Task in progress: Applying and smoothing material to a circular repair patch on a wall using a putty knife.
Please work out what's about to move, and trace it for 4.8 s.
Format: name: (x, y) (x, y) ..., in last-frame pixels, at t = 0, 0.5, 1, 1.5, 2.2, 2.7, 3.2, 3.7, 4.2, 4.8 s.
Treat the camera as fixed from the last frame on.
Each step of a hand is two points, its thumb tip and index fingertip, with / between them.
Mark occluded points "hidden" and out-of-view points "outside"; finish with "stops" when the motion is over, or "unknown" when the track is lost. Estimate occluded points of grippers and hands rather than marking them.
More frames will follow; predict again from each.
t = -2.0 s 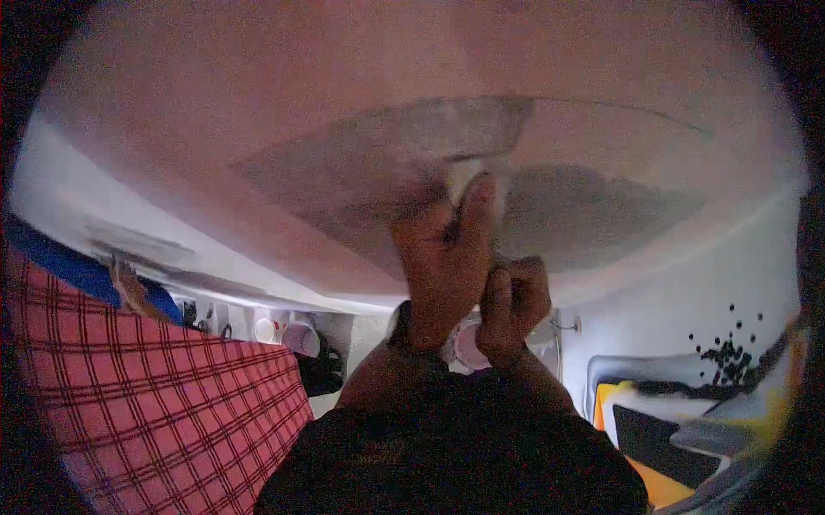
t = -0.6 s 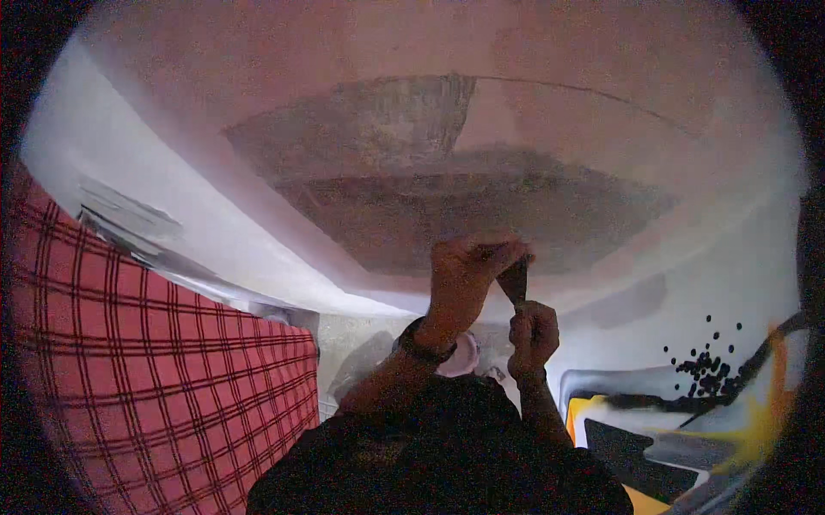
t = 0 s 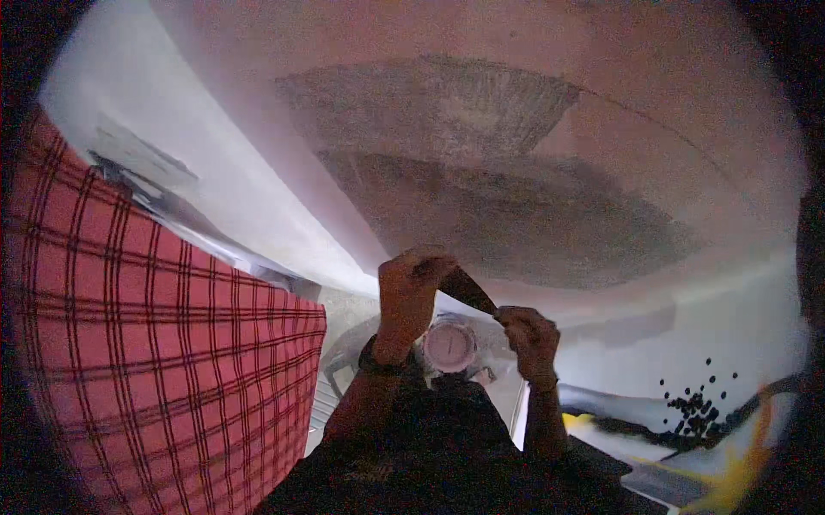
metal putty knife: (482, 303) (574, 203) (579, 213) (666, 178) (613, 177) (563, 166) (524, 190) (598, 194) (617, 268) (600, 209)
left hand: (454, 261)/(454, 264) (395, 239)/(400, 270) (408, 252)/(405, 277) (415, 258)/(410, 286) (437, 268)/(433, 293) (434, 268)/(429, 295) (431, 267)/(427, 292) (448, 265)/(442, 291) (452, 272)/(447, 295) (430, 263)/(426, 286)
right hand: (508, 321)/(507, 312) (629, 238)/(645, 224) (602, 250)/(617, 230) (660, 207)/(666, 196) (555, 216)/(562, 205) (610, 212)/(619, 199) (567, 236)/(582, 221) (578, 238)/(583, 223) (619, 309)/(638, 282) (608, 261)/(609, 228)

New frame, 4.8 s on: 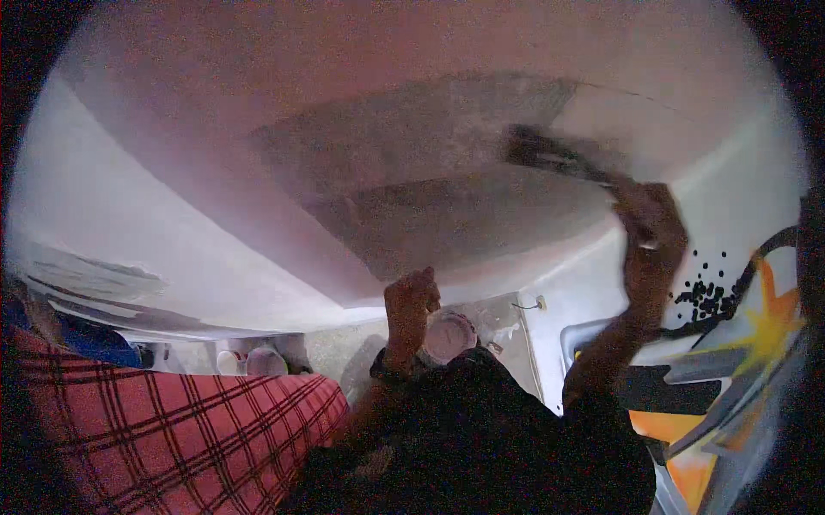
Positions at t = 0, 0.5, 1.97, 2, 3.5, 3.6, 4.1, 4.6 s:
metal putty knife: (586, 169) (509, 249) (529, 195) (529, 198) (557, 205) (560, 205) (571, 186) (571, 184)
left hand: (431, 271)/(436, 295) (450, 264)/(454, 250) (522, 170)/(532, 192) (521, 173)/(531, 194) (569, 155)/(572, 169) (578, 152)/(581, 164) (581, 137)/(584, 150) (577, 135)/(582, 149)
right hand: (606, 211)/(603, 184) (511, 279)/(502, 261) (515, 248)/(528, 214) (516, 248)/(521, 220) (544, 239)/(555, 204) (552, 237)/(558, 200) (565, 221)/(569, 183) (579, 209)/(581, 175)

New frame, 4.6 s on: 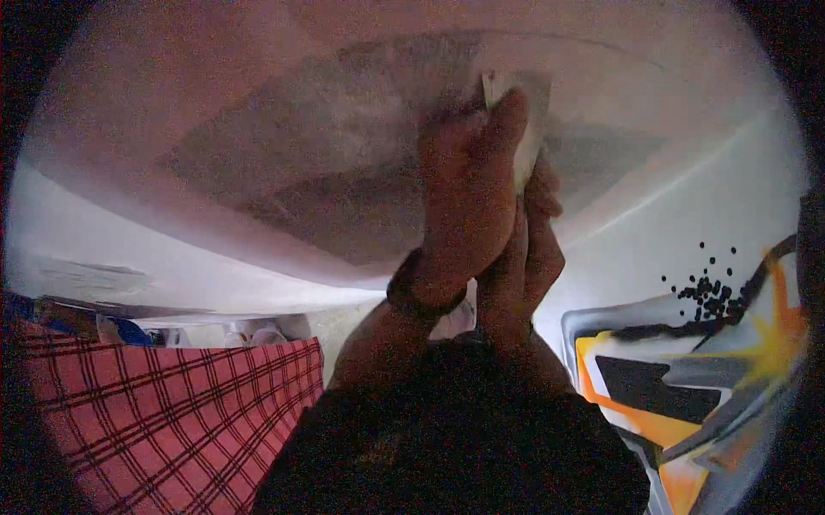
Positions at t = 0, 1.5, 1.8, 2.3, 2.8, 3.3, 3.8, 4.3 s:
metal putty knife: (522, 174) (506, 178) (510, 174) (526, 164) (544, 161) (549, 159) (535, 151) (534, 135)
left hand: (523, 114)/(539, 130) (449, 140)/(436, 114) (472, 185)/(491, 134) (500, 191)/(511, 143) (517, 174)/(533, 133) (524, 177)/(539, 131) (514, 171)/(527, 121) (504, 169)/(525, 119)
right hand: (530, 205)/(543, 161) (506, 219)/(484, 228) (504, 219)/(483, 225) (516, 224)/(499, 205) (522, 232)/(509, 207) (534, 231)/(508, 205) (514, 221)/(500, 197) (502, 216)/(491, 181)

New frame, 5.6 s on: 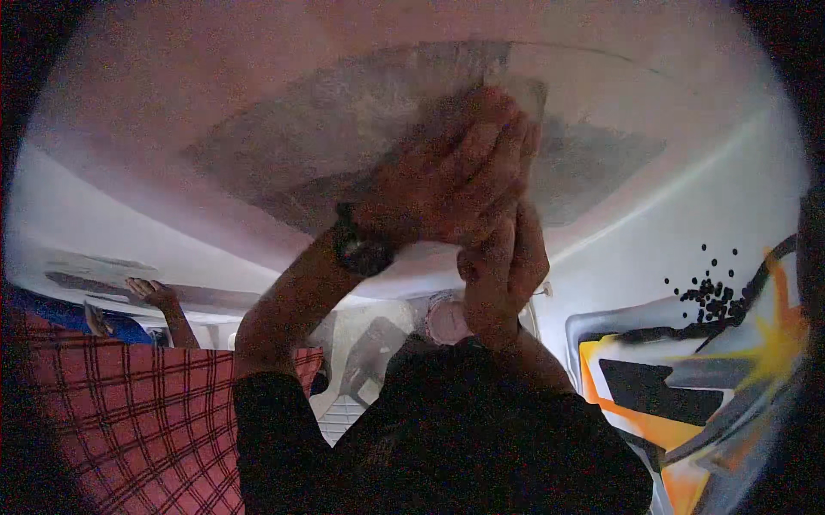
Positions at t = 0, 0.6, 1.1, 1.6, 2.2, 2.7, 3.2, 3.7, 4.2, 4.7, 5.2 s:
metal putty knife: (531, 167) (532, 168) (526, 178) (511, 183) (489, 192) (470, 178) (486, 172) (522, 149) (517, 175) (498, 185) (504, 186)
left hand: (506, 187)/(517, 146) (511, 182)/(526, 136) (498, 209)/(513, 167) (486, 206)/(500, 165) (472, 217)/(488, 174) (455, 224)/(470, 180) (463, 214)/(475, 171) (490, 195)/(502, 154) (493, 208)/(503, 169) (476, 221)/(493, 178) (488, 215)/(501, 177)
right hand: (508, 222)/(491, 201) (515, 217)/(497, 191) (506, 224)/(490, 210) (489, 238)/(478, 213) (472, 241)/(461, 223) (456, 241)/(449, 217) (464, 238)/(451, 220) (495, 226)/(481, 210) (495, 224)/(488, 202) (488, 236)/(476, 219) (498, 234)/(495, 212)

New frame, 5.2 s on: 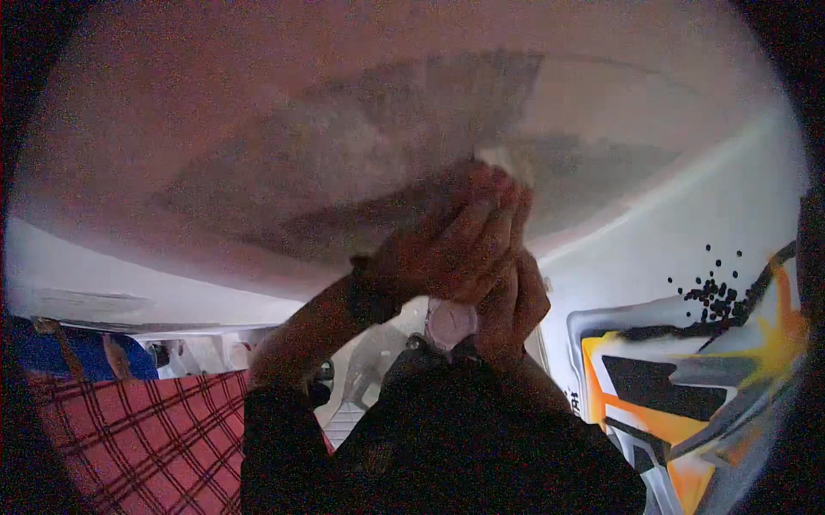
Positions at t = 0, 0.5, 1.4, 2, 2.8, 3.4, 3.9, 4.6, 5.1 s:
metal putty knife: (518, 206) (546, 201) (568, 181) (576, 172) (592, 163) (601, 150) (578, 166) (580, 160) (568, 162)
left hand: (502, 240)/(515, 196) (540, 230)/(548, 185) (561, 207)/(562, 169) (567, 196)/(568, 157) (574, 187)/(581, 141) (574, 176)/(589, 131) (553, 195)/(569, 146) (556, 197)/(572, 152) (543, 191)/(553, 148)
right hand: (513, 260)/(507, 231) (546, 253)/(533, 224) (562, 238)/(553, 203) (564, 230)/(558, 199) (573, 230)/(561, 196) (571, 219)/(567, 179) (562, 233)/(546, 195) (548, 234)/(541, 205) (536, 235)/(532, 206)

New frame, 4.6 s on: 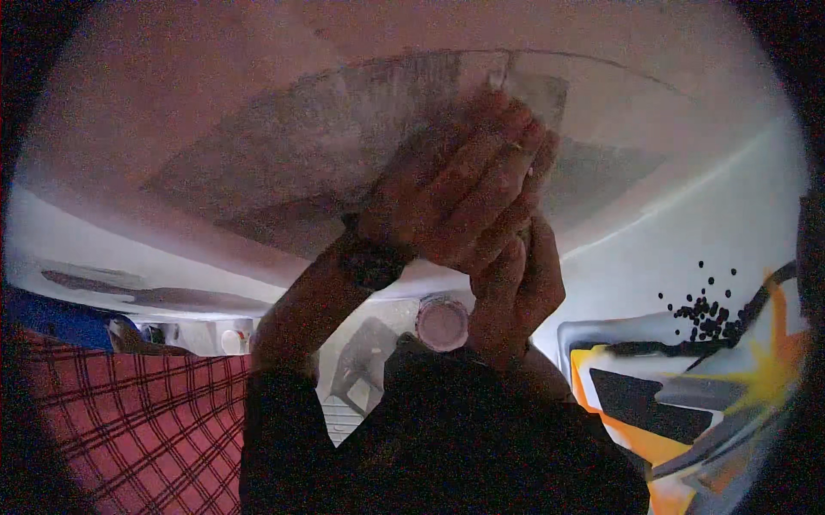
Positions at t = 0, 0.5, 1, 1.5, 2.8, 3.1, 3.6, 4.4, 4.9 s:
metal putty knife: (548, 167) (536, 169) (511, 176) (500, 176) (552, 170) (568, 152) (568, 152) (532, 184) (524, 181)
left hand: (517, 203)/(536, 158) (504, 197)/(517, 154) (484, 195)/(498, 153) (475, 190)/(492, 146) (526, 184)/(543, 142) (540, 178)/(557, 129) (537, 188)/(552, 141) (509, 189)/(521, 142) (502, 201)/(522, 150)
right hand: (512, 240)/(511, 212) (500, 240)/(502, 213) (490, 239)/(485, 209) (482, 238)/(479, 206) (523, 233)/(522, 204) (535, 224)/(528, 202) (534, 229)/(531, 202) (510, 234)/(507, 206) (509, 238)/(500, 220)

